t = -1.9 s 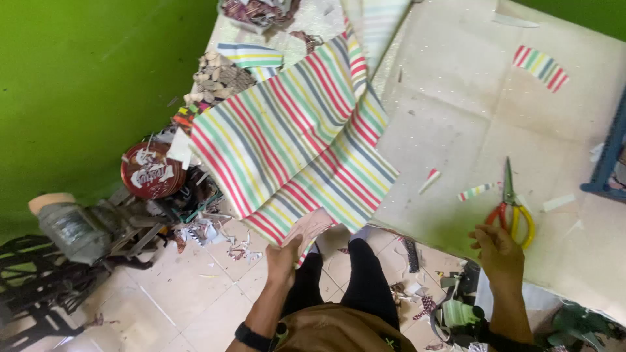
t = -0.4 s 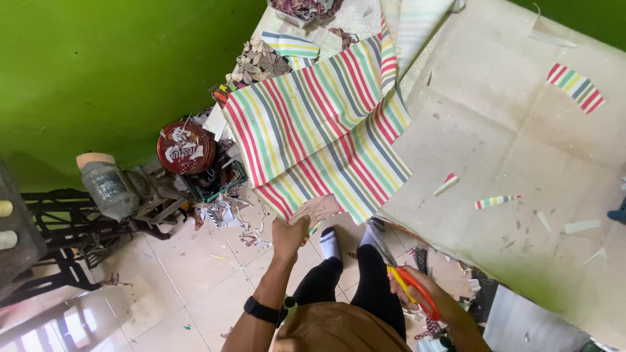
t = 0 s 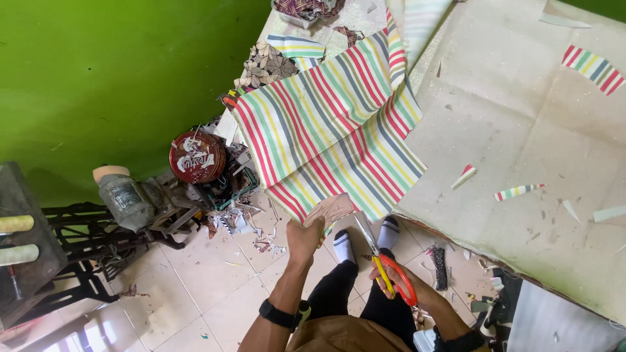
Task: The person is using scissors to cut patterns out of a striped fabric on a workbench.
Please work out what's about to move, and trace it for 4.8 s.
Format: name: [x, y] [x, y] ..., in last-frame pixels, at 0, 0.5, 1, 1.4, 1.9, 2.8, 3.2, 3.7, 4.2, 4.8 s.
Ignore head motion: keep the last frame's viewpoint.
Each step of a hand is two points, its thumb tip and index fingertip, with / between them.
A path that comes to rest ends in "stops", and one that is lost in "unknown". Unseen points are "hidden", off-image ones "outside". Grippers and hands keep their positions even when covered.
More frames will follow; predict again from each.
scissors with red and yellow handles: [379, 256] [370, 245] [371, 244] [371, 242] [373, 241] [370, 236] [367, 232] [370, 233] [384, 223] [360, 194]
right hand: [388, 265]/[372, 265] [377, 250]/[361, 250] [378, 248]/[363, 250] [376, 249]/[366, 255] [377, 247]/[368, 254] [374, 239]/[366, 250] [369, 239]/[362, 243] [375, 237]/[366, 247] [386, 234]/[384, 232] [352, 213]/[362, 203]

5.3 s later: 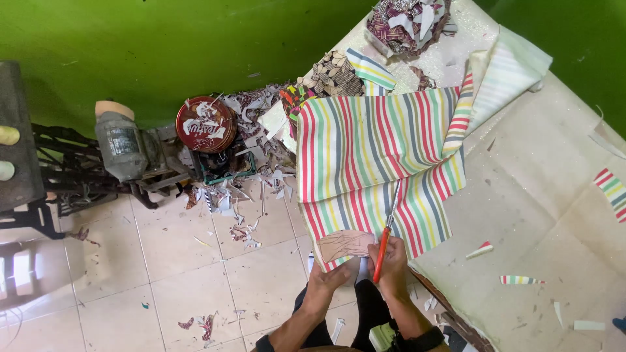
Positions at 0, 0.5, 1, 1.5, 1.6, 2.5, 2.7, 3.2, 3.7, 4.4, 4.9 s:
scissors with red and yellow handles: [386, 231] [387, 234] [404, 245] [443, 254] [443, 251] [414, 236] [413, 235] [409, 235] [402, 237] [395, 234] [391, 230]
pink curved pattern template: [346, 244] [347, 248] [350, 246] [350, 245] [349, 245] [351, 247] [352, 246] [353, 246] [354, 249] [353, 251] [357, 254]
left hand: [346, 273]/[333, 244] [354, 251]/[360, 253] [358, 246]/[357, 241] [360, 245]/[360, 240] [360, 244]/[360, 240] [362, 246]/[358, 241] [362, 246]/[357, 240] [363, 246]/[360, 243] [364, 248]/[366, 246] [362, 251]/[362, 248] [365, 253]/[361, 247]
right hand: [370, 245]/[379, 241] [373, 250]/[382, 243] [395, 264]/[396, 258] [455, 255]/[447, 269] [454, 248]/[449, 267] [422, 235]/[424, 251] [422, 234]/[425, 249] [418, 234]/[423, 249] [406, 237]/[412, 251] [400, 235]/[404, 246] [398, 232]/[404, 239]

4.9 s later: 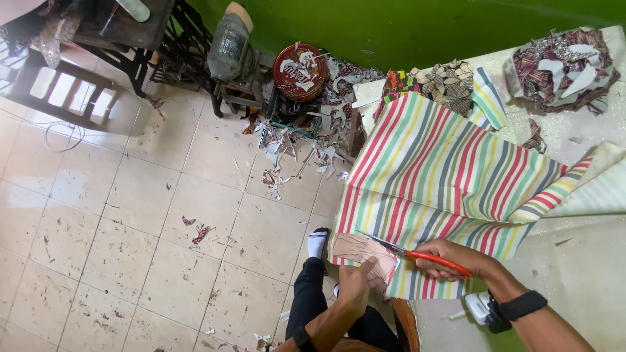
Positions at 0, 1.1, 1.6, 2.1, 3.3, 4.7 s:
scissors with red and yellow handles: [410, 254] [396, 244] [390, 241] [384, 240] [501, 321] outside
pink curved pattern template: [365, 255] [370, 258] [370, 256] [369, 258] [466, 287] outside
left hand: [373, 259]/[372, 252] [378, 266]/[375, 255] [378, 265]/[379, 258] [377, 268]/[374, 258] [477, 307]/[477, 291] outside
right hand: [416, 260]/[417, 270] [404, 251]/[404, 253] [396, 255]/[398, 250] [392, 255]/[393, 250] [477, 332]/[493, 316] outside

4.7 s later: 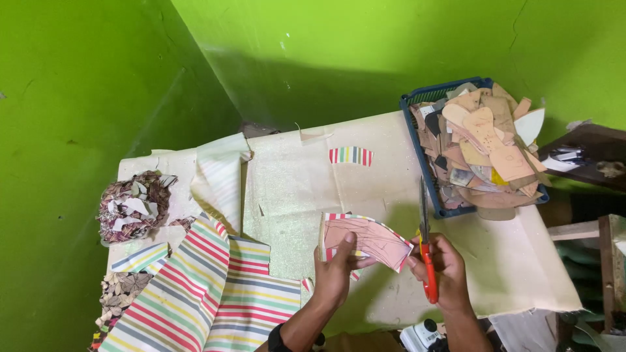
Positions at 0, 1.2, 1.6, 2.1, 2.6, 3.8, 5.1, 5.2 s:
scissors with red and yellow handles: [424, 244] [423, 243] [422, 242] [423, 240] [423, 235] [379, 271] outside outside
pink curved pattern template: [368, 240] [369, 233] [370, 233] [371, 234] [371, 231] [347, 303] [279, 341] [276, 346]
left hand: [349, 234]/[359, 228] [349, 236]/[341, 211] [350, 239]/[341, 214] [356, 245]/[338, 214] [355, 243]/[343, 216] [347, 283]/[349, 279] [286, 321]/[295, 306] [288, 324]/[297, 309]
right hand: [410, 260]/[416, 242] [403, 262]/[416, 242] [403, 259]/[414, 240] [405, 255]/[415, 241] [405, 251]/[416, 236] [373, 286]/[376, 267] outside/[360, 348] outside/[361, 350]

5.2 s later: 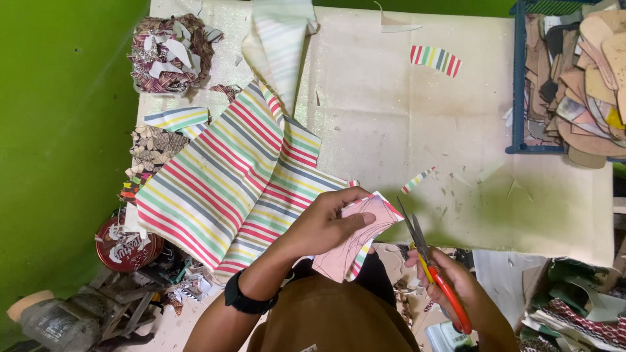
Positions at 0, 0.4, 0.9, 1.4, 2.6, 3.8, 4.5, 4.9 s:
scissors with red and yellow handles: [429, 264] [420, 267] [410, 267] [408, 267] [404, 261] [402, 262] [399, 246] [397, 248]
pink curved pattern template: [354, 235] [356, 238] [350, 243] [346, 245] [345, 246] [349, 264] [353, 284] [352, 282]
left hand: [372, 217]/[380, 205] [375, 223]/[382, 212] [369, 228]/[378, 217] [366, 229]/[375, 216] [367, 230]/[377, 222] [372, 250]/[380, 243] [376, 274]/[384, 261] [375, 277]/[376, 266]
right hand: [423, 292]/[411, 257] [420, 278]/[406, 261] [411, 289]/[393, 262] [415, 293]/[390, 267] [399, 276]/[396, 267] [397, 281]/[396, 274] [386, 263]/[393, 244] [387, 267]/[393, 249]

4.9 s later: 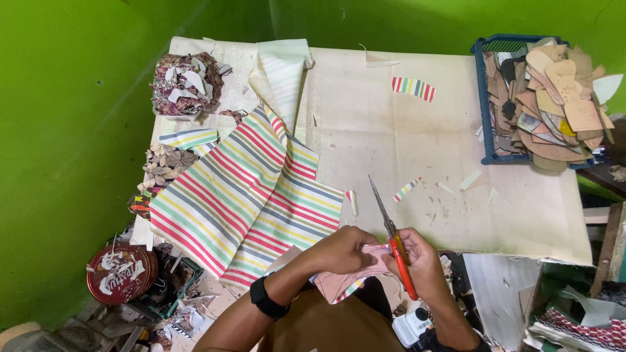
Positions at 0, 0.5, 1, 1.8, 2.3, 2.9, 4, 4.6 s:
scissors with red and yellow handles: [392, 240] [410, 236] [414, 209] [391, 197] [401, 205] [380, 249] [386, 263] [391, 267]
pink curved pattern template: [352, 272] [363, 255] [362, 209] [344, 188] [340, 178] [340, 179] [344, 200] [349, 206]
left hand: [373, 262]/[374, 254] [350, 253]/[353, 248] [343, 250]/[348, 208] [355, 201]/[348, 195] [346, 187]/[345, 184] [346, 188]/[344, 182] [350, 210]/[348, 204] [354, 217]/[353, 217]
right hand: [384, 258]/[388, 241] [395, 252]/[401, 240] [390, 223]/[402, 213] [369, 208]/[380, 201] [384, 217]/[382, 215] [381, 260]/[371, 253] [378, 278]/[378, 269] [384, 286]/[389, 279]

